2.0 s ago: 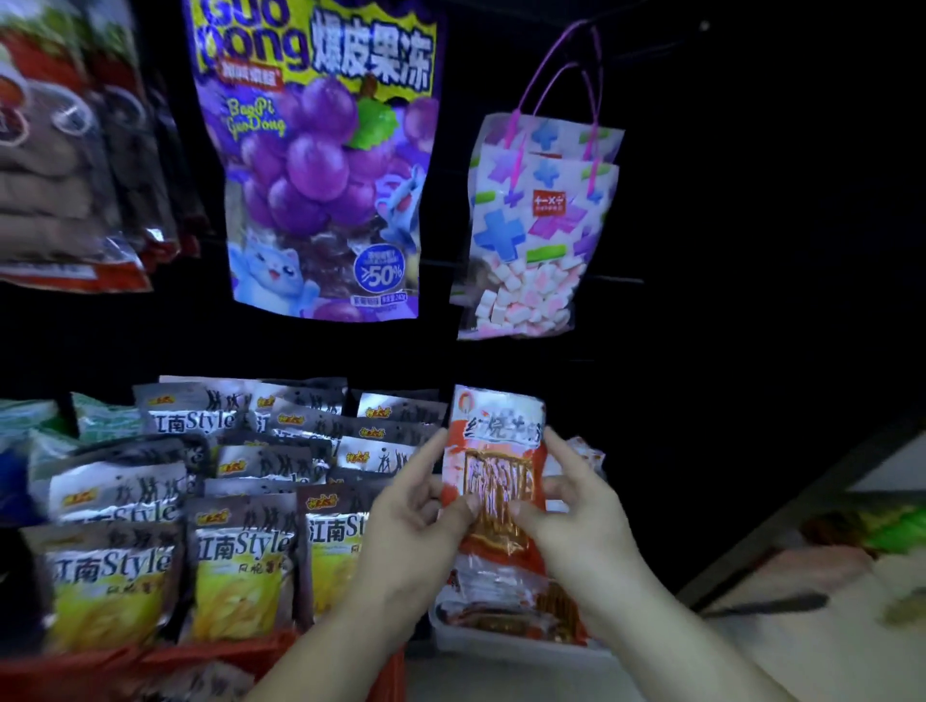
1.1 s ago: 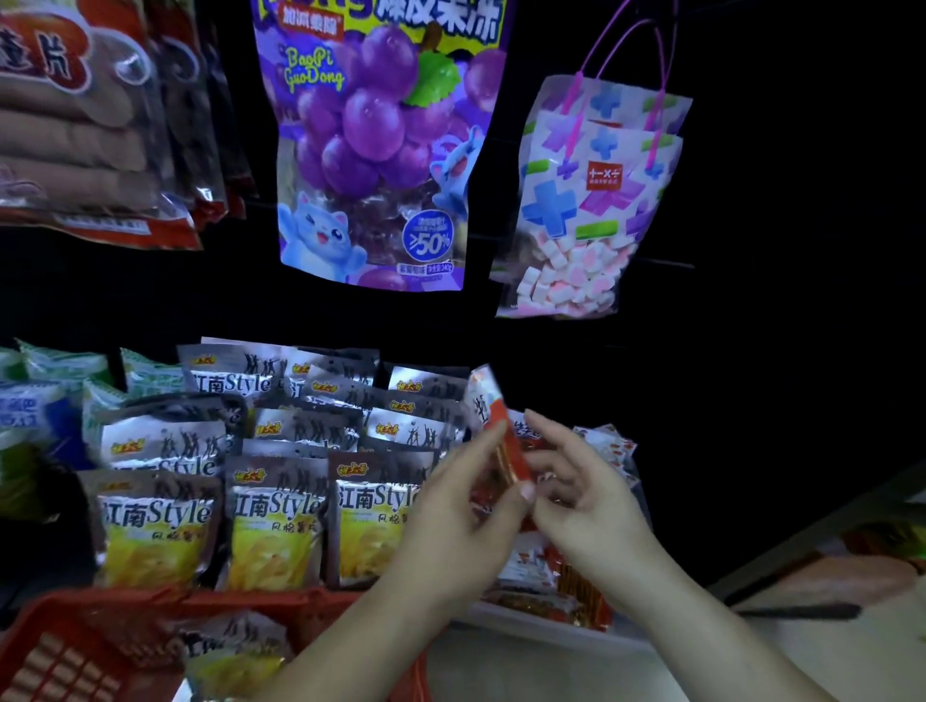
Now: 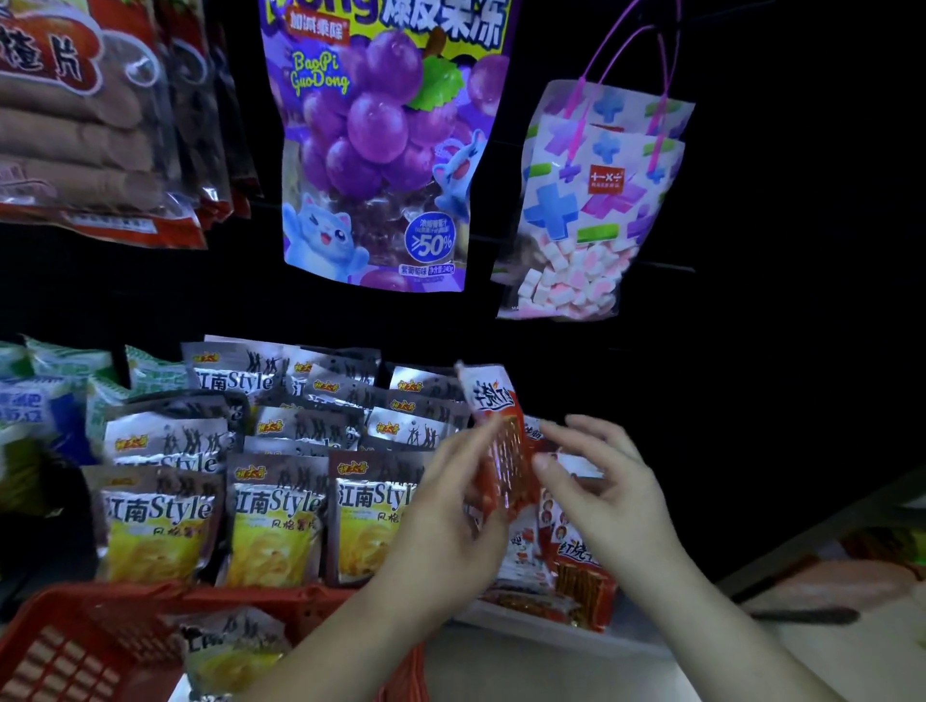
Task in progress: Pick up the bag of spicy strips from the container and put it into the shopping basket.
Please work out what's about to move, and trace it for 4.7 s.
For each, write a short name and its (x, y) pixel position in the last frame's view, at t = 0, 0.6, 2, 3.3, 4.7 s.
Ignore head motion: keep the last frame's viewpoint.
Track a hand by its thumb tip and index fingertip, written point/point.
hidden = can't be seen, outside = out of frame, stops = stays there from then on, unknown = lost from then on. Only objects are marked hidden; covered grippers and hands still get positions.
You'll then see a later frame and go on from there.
red spicy strips packet: (501, 441) (521, 493) (512, 444) hidden hidden
red spicy strips packet: hidden hidden (500, 514) (505, 442) (513, 460)
left hand: (503, 501)/(505, 411) (497, 491)/(484, 487) (475, 493)/(492, 485) (495, 455)/(491, 400) (486, 522)/(460, 426)
right hand: (534, 466)/(540, 424) (546, 455)/(568, 408) (507, 541)/(501, 534) (521, 422)/(526, 420) (537, 488)/(575, 409)

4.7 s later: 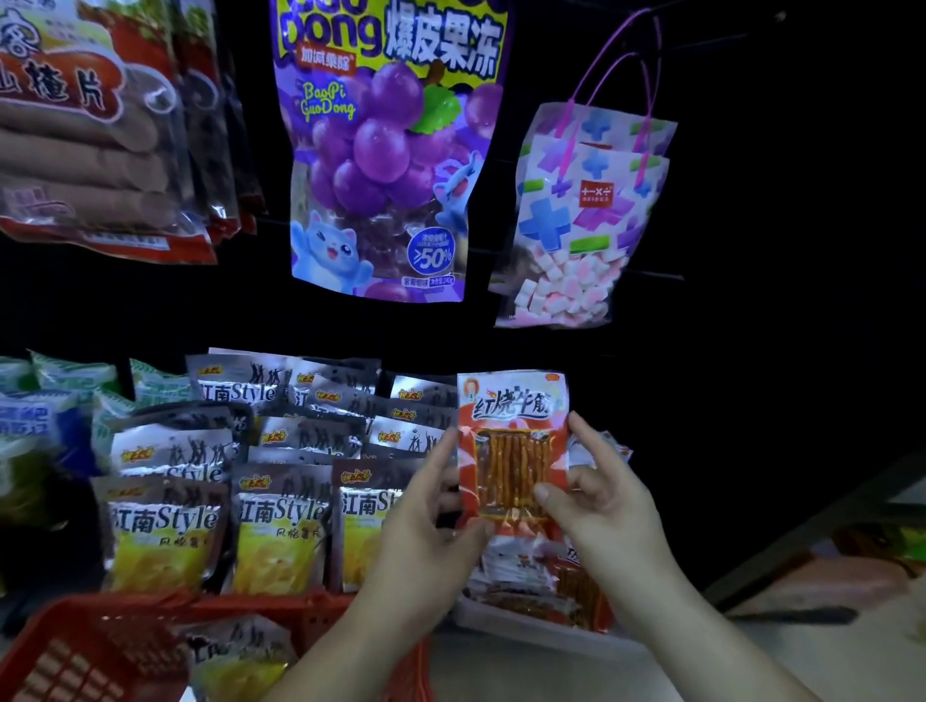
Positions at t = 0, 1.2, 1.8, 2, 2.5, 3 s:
red spicy strips packet: (512, 460) (523, 497) (547, 495) (555, 495) (512, 464) (501, 482)
left hand: (488, 520)/(461, 428) (511, 524)/(481, 426) (520, 506)/(514, 496) (511, 486)/(507, 481) (481, 467)/(492, 463) (492, 543)/(489, 498)
right hand: (536, 487)/(571, 410) (533, 482)/(539, 453) (574, 464)/(575, 427) (567, 482)/(571, 464) (527, 435)/(519, 424) (520, 521)/(499, 495)

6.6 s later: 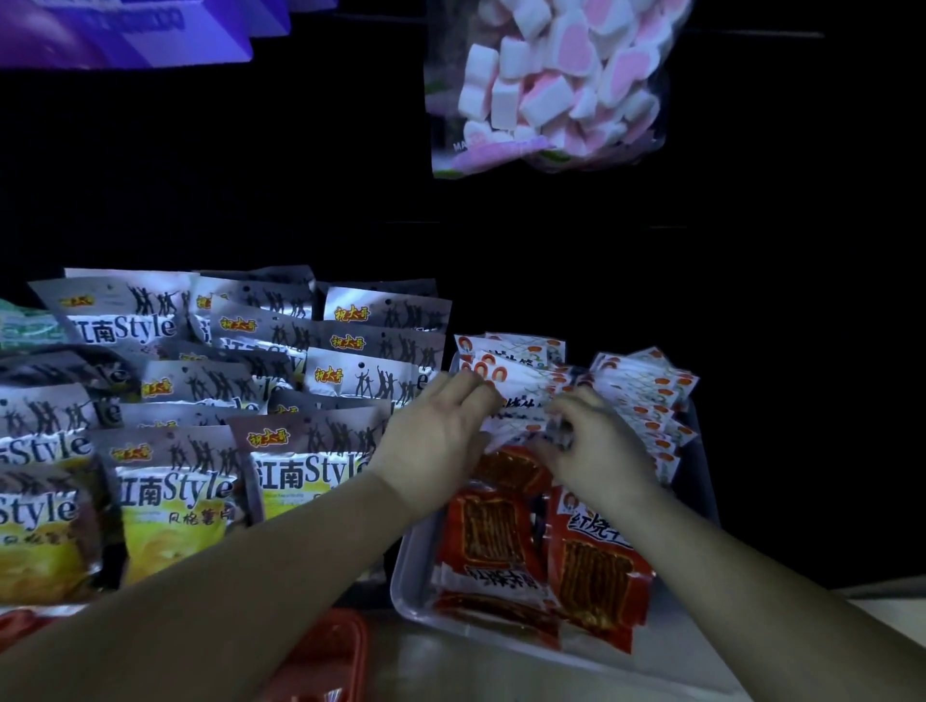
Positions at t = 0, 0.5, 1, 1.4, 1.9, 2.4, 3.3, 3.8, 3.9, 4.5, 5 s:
stack of red spicy strips packets: (509, 420) (506, 437) (513, 450) (501, 464) (521, 495) (526, 503) (498, 517) (493, 493) (494, 492) (488, 477) (486, 479)
right hand: (524, 442)/(540, 406) (522, 468)/(510, 427) (525, 509)/(518, 451) (501, 472)/(509, 448) (618, 540)/(661, 520) (578, 503)/(598, 509) (531, 459)/(561, 465) (553, 428)/(545, 411) (539, 405)/(556, 356) (507, 441)/(512, 375) (518, 479)/(525, 395)

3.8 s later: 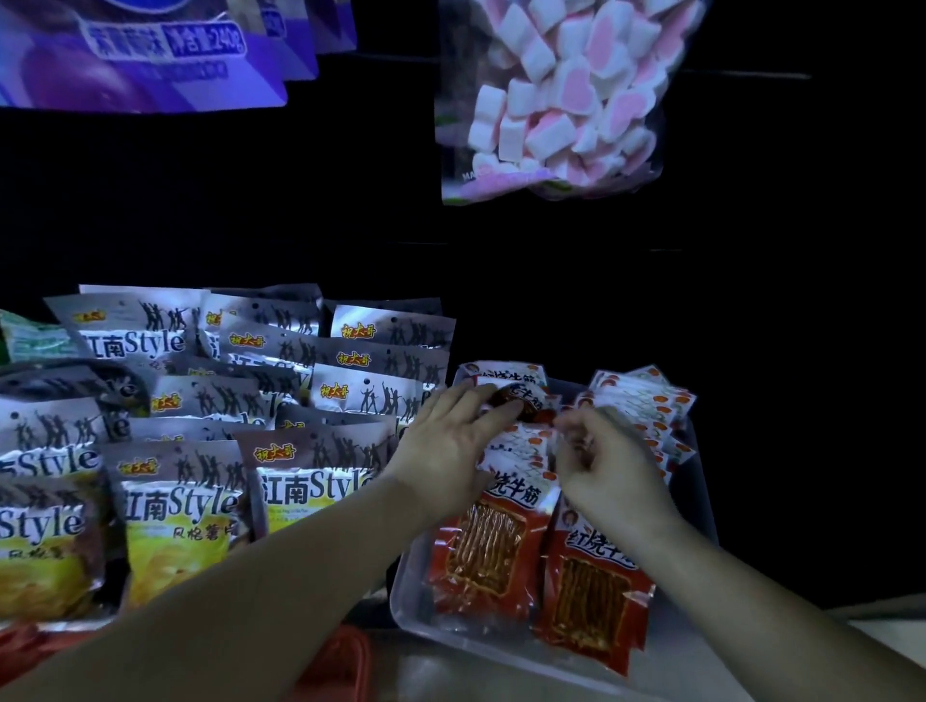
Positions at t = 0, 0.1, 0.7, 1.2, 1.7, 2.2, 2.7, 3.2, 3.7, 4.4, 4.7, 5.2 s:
red spicy strips packet: (596, 586) (596, 586) (596, 586) (596, 586) (596, 586) (596, 586) (596, 586) (596, 586) (608, 598) (633, 585) (648, 549) (771, 634)
stack of red spicy strips packets: (499, 507) (500, 502) (489, 469) (483, 463) (489, 490) (485, 488) (503, 518) (557, 599) (537, 567) stops
left hand: (494, 471)/(516, 392) (497, 467)/(513, 375) (495, 456)/(475, 369) (493, 431)/(493, 429) (488, 455)/(488, 457) (482, 530)/(486, 454) (483, 555)/(492, 502) (520, 594)/(544, 563) (576, 629)/(545, 612) (582, 575)/(584, 553) (570, 521)/(577, 484) outside/(709, 532)
right hand: (556, 443)/(547, 426) (541, 420)/(558, 373) (510, 456)/(514, 391) (521, 494)/(527, 411) (514, 527)/(514, 420) (506, 535)/(559, 532) (509, 540)/(528, 500) (583, 529)/(576, 511) (601, 567)/(599, 495) (629, 540)/(648, 515) (708, 620)/(690, 531) (863, 683)/(810, 596)

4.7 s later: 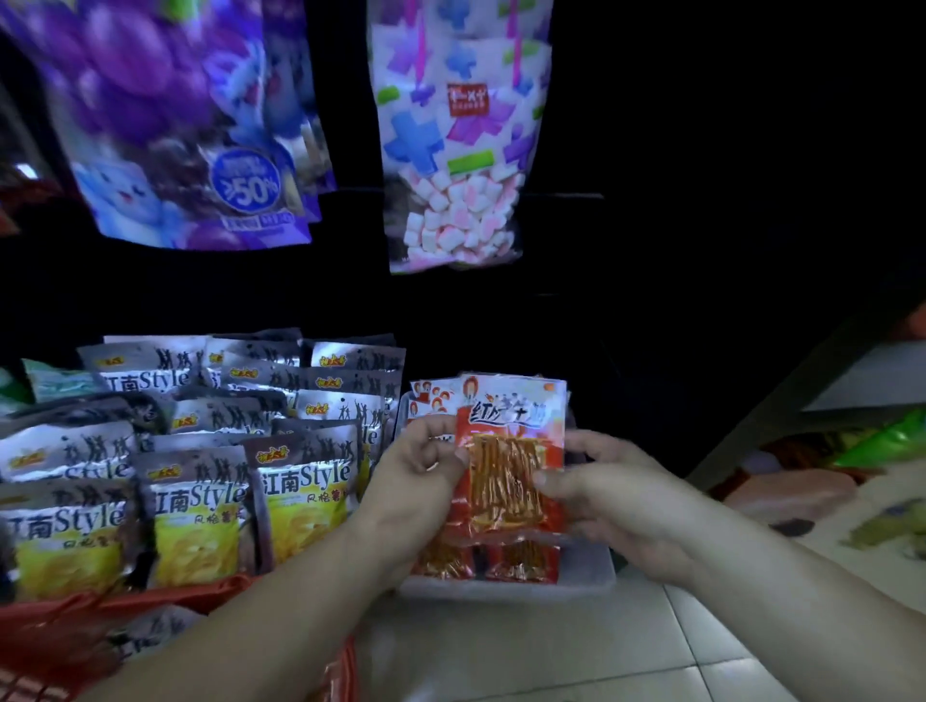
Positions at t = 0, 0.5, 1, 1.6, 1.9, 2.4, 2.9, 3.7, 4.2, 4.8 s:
red spicy strips packet: (509, 460) (530, 458) (484, 440) (494, 444) (536, 471) (535, 487) (521, 562) (518, 533) (523, 519) (526, 505)
left hand: (467, 449)/(470, 429) (544, 555)/(499, 416) (501, 473)/(491, 405) (478, 488)/(469, 408) (532, 514)/(521, 456) (460, 522)/(481, 522) (498, 536)/(507, 549) (523, 545)/(492, 573) (493, 534)/(476, 516) (497, 513)/(492, 458)
right hand: (532, 485)/(528, 447) (567, 475)/(552, 448) (533, 449)/(508, 445) (534, 430)/(534, 414) (556, 448)/(548, 434) (561, 452)/(561, 446) (538, 560)/(520, 557) (539, 503)/(543, 502) (547, 502)/(551, 501) (555, 503)/(552, 456)

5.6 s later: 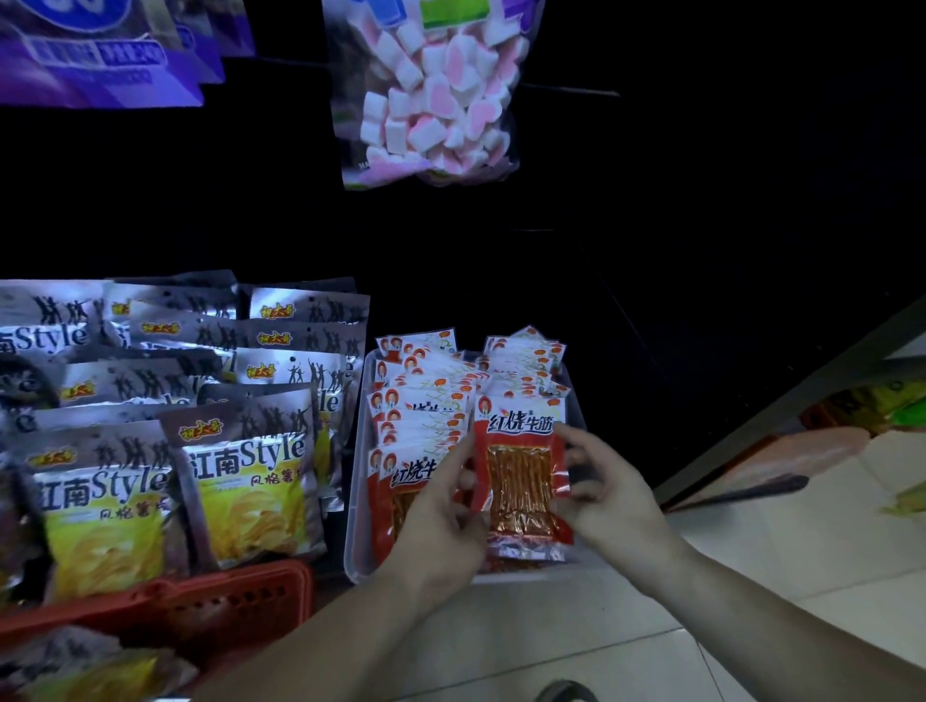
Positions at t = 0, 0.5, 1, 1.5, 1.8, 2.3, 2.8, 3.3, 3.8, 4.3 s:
red spicy strips packet: hidden hidden hidden hidden (540, 509) (555, 452) (528, 528) (519, 549) (523, 542) (515, 489)
left hand: (482, 516)/(479, 435) (527, 515)/(506, 485) (480, 506)/(482, 480) (513, 526)/(526, 499) (535, 545)/(537, 541) (507, 517)/(519, 485) (519, 584)/(519, 566) (495, 545)/(509, 554) (512, 525)/(487, 563) (482, 498)/(496, 511)
right hand: (554, 504)/(550, 431) (532, 493)/(519, 454) (540, 475)/(556, 417) (540, 416)/(556, 406) (566, 497)/(548, 484) (585, 424)/(569, 421) (531, 513)/(526, 513) (525, 536)/(501, 534) (522, 514)/(523, 539) (515, 456)/(537, 437)

